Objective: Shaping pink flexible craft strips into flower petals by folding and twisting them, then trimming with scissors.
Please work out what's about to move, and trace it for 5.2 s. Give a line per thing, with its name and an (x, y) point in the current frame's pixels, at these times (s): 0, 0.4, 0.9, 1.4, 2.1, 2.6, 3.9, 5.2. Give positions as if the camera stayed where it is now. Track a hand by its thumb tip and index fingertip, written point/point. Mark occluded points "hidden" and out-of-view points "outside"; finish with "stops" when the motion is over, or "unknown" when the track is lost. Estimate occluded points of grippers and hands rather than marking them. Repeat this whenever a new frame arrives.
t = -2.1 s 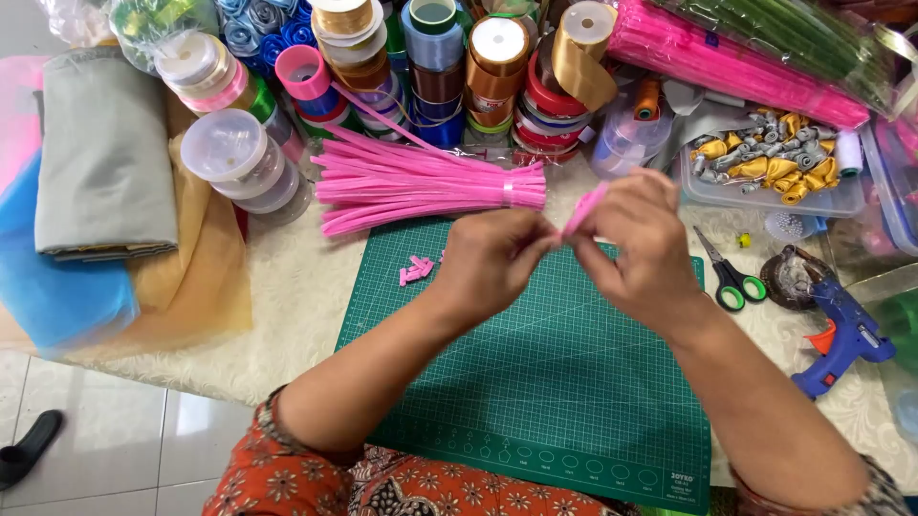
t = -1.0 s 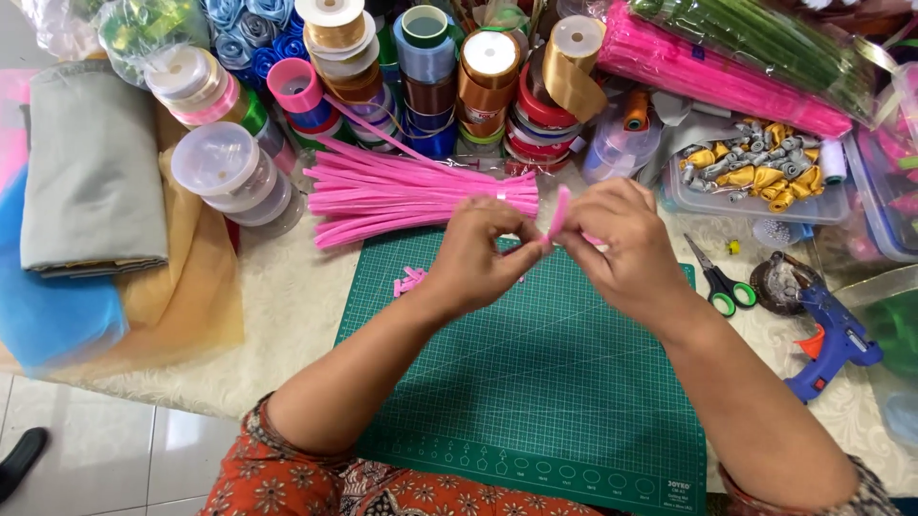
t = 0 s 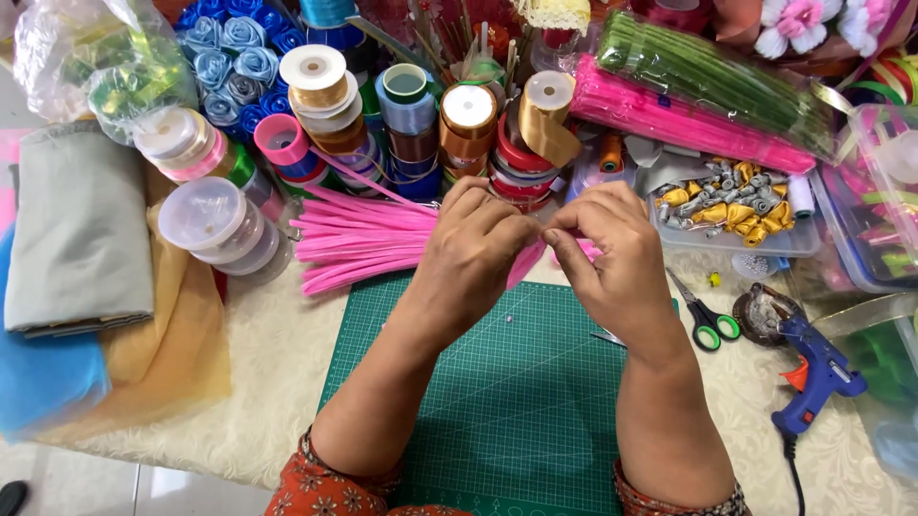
small bunch of pink pipe cleaners (petal): (528, 258) (552, 273) (528, 246) (525, 230) (533, 229) (529, 242) (522, 229) (527, 208)
left hand: (538, 227)/(535, 235) (554, 250)/(551, 238) (529, 219)/(526, 221) (522, 204)/(517, 213) (538, 210)/(539, 199) (535, 217)/(536, 211) (522, 209)/(523, 208) (530, 214)/(504, 164)
right hand: (544, 225)/(549, 239) (558, 225)/(564, 239) (537, 222)/(535, 220) (527, 221)/(532, 213) (541, 214)/(553, 206) (539, 234)/(546, 211) (533, 219)/(542, 214) (535, 218)/(551, 204)

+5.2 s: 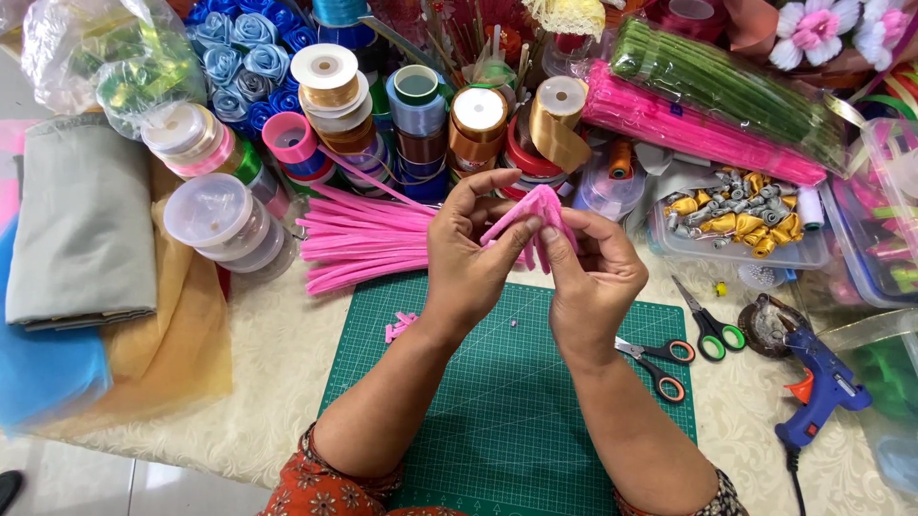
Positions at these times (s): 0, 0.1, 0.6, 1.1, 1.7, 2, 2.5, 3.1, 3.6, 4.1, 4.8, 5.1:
small bunch of pink pipe cleaners (petal): (536, 214) (537, 209) (561, 209) (551, 216) (530, 215) (529, 230) (521, 237) (529, 247) (529, 238) (529, 233) (513, 221) (525, 214)
left hand: (540, 220)/(516, 169) (537, 215)/(511, 167) (545, 210)/(542, 198) (553, 229)/(543, 200) (532, 205)/(536, 188) (528, 203)/(528, 199) (528, 214)/(527, 210) (536, 217)/(532, 215) (533, 210)/(531, 206) (529, 201)/(528, 195) (503, 187)/(503, 184) (504, 194)/(506, 192)
right hand: (544, 224)/(561, 210) (541, 227)/(558, 211) (559, 218)/(581, 204) (554, 223)/(572, 207) (555, 219)/(558, 203) (547, 221)/(546, 207) (527, 240)/(537, 210) (546, 245)/(546, 236) (542, 235)/(540, 229) (543, 230)/(537, 227) (519, 233)/(534, 220) (534, 227)/(550, 218)

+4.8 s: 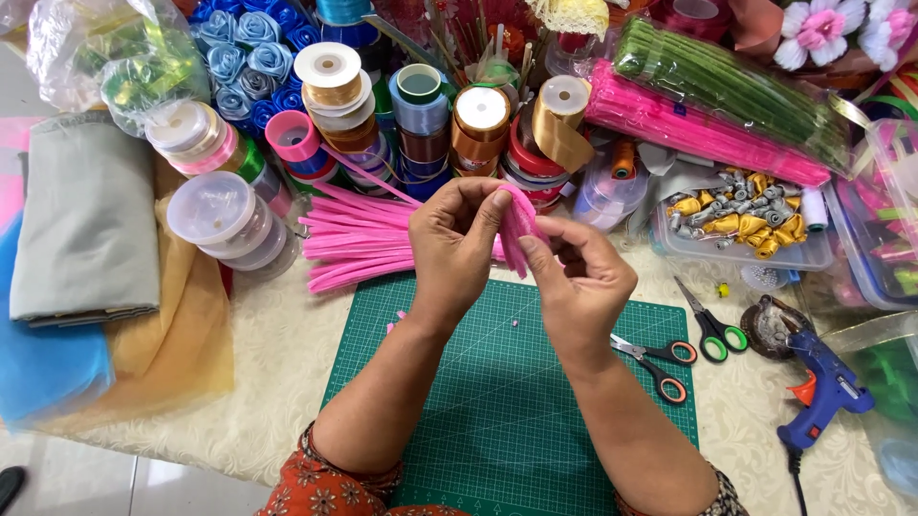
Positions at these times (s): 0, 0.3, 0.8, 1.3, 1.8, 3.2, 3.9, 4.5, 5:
small bunch of pink pipe cleaners (petal): (516, 221) (528, 214) (539, 214) (532, 209) (531, 208) (516, 199) (501, 221) (519, 240) (524, 239)
left hand: (506, 187)/(506, 184) (507, 194)/(509, 191) (555, 229)/(538, 196) (547, 215)/(539, 195) (546, 211)/(537, 191) (540, 208)/(530, 197) (535, 224)/(532, 212) (538, 247)/(535, 230) (534, 248)/(533, 232)
right hand: (522, 233)/(537, 219) (537, 226)/(553, 218) (548, 221)/(562, 215) (535, 229)/(549, 209) (537, 223)/(552, 206) (528, 222)/(535, 215) (525, 230)/(522, 230) (537, 235)/(537, 241) (538, 233)/(537, 237)

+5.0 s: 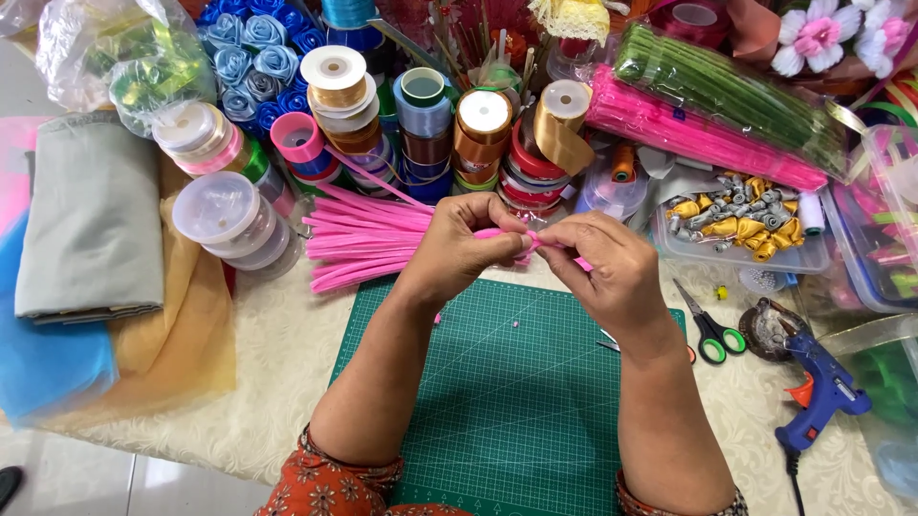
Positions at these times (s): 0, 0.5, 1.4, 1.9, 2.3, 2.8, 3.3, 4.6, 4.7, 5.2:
small bunch of pink pipe cleaners (petal): (525, 239) (523, 250) (533, 220) (543, 213) (545, 209) (547, 210) (543, 212) (551, 205) (554, 207) (561, 236)
left hand: (535, 248)/(534, 232) (528, 247)/(536, 253) (520, 224)/(531, 238) (532, 220)/(536, 227) (530, 213)/(532, 221) (528, 216)/(530, 223) (527, 212)/(532, 222) (536, 215)/(556, 229) (540, 214)/(558, 231) (551, 247)/(551, 272)
right hand: (540, 233)/(538, 236) (534, 238)/(535, 246) (551, 227)/(564, 207) (558, 215)/(570, 200) (555, 214)/(563, 217) (557, 214)/(569, 216) (545, 230)/(543, 242) (553, 219)/(552, 228) (552, 222)/(547, 229) (564, 241)/(559, 245)

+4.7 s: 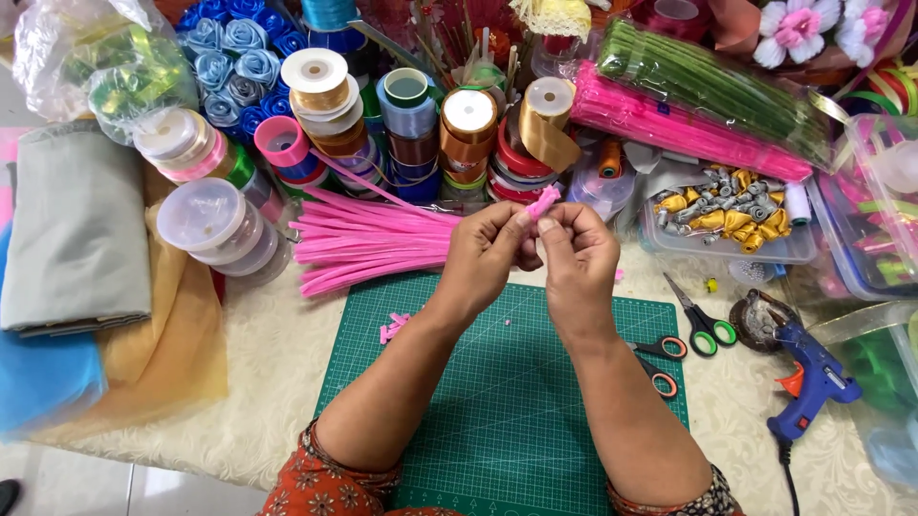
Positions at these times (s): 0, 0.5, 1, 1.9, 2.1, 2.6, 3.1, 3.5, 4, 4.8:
small bunch of pink pipe cleaners (petal): (541, 205) (548, 234) (554, 237) (556, 225) (559, 227) (547, 238) (548, 213) (516, 194) (548, 223) (543, 223)
left hand: (527, 213)/(545, 229) (538, 245)/(539, 271) (546, 236)/(549, 243) (548, 243)/(553, 237) (554, 244)/(556, 244) (557, 248)/(556, 243) (545, 238)/(518, 174) (525, 220)/(533, 230) (554, 248)/(551, 239) (548, 239)/(542, 231)
right hand: (539, 220)/(534, 227) (550, 239)/(546, 243) (559, 227)/(557, 238) (549, 227)/(554, 236) (554, 224)/(556, 238) (560, 220)/(559, 232) (578, 216)/(582, 216) (521, 248)/(517, 253) (545, 224)/(546, 235) (543, 232)/(543, 238)

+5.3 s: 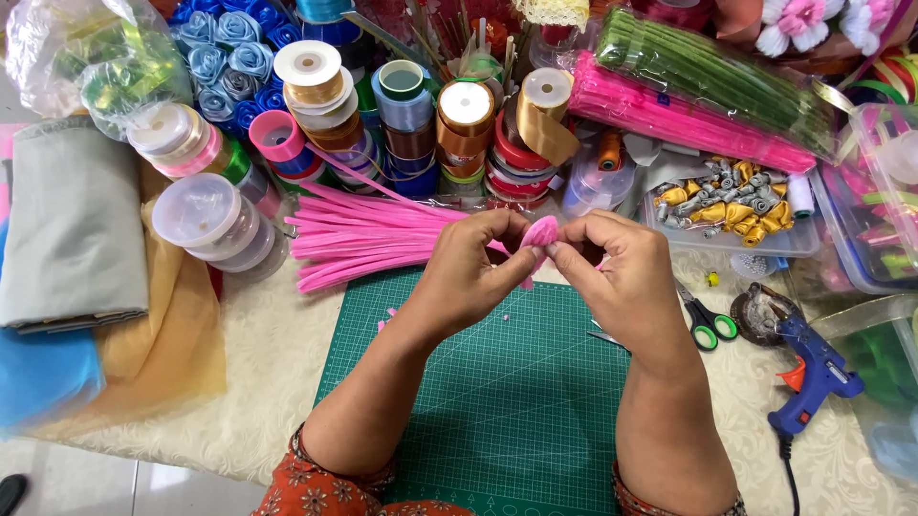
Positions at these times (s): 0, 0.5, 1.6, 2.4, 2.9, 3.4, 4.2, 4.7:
small bunch of pink pipe cleaners (petal): (539, 236) (533, 234) (525, 226) (526, 225) (523, 227) (527, 232) (512, 230) (514, 228)
left hand: (541, 254)/(542, 249) (539, 242)/(542, 235) (526, 233)/(533, 225) (526, 236)/(532, 233) (527, 239)/(529, 238) (533, 243)/(535, 241) (518, 240)/(526, 235) (520, 234)/(523, 224)
right hand: (549, 240)/(550, 251) (552, 233)/(548, 242) (548, 221)/(543, 231) (544, 228)/(543, 242) (543, 232)/(548, 247) (546, 237)/(549, 252) (535, 233)/(538, 245) (536, 221)/(535, 232)

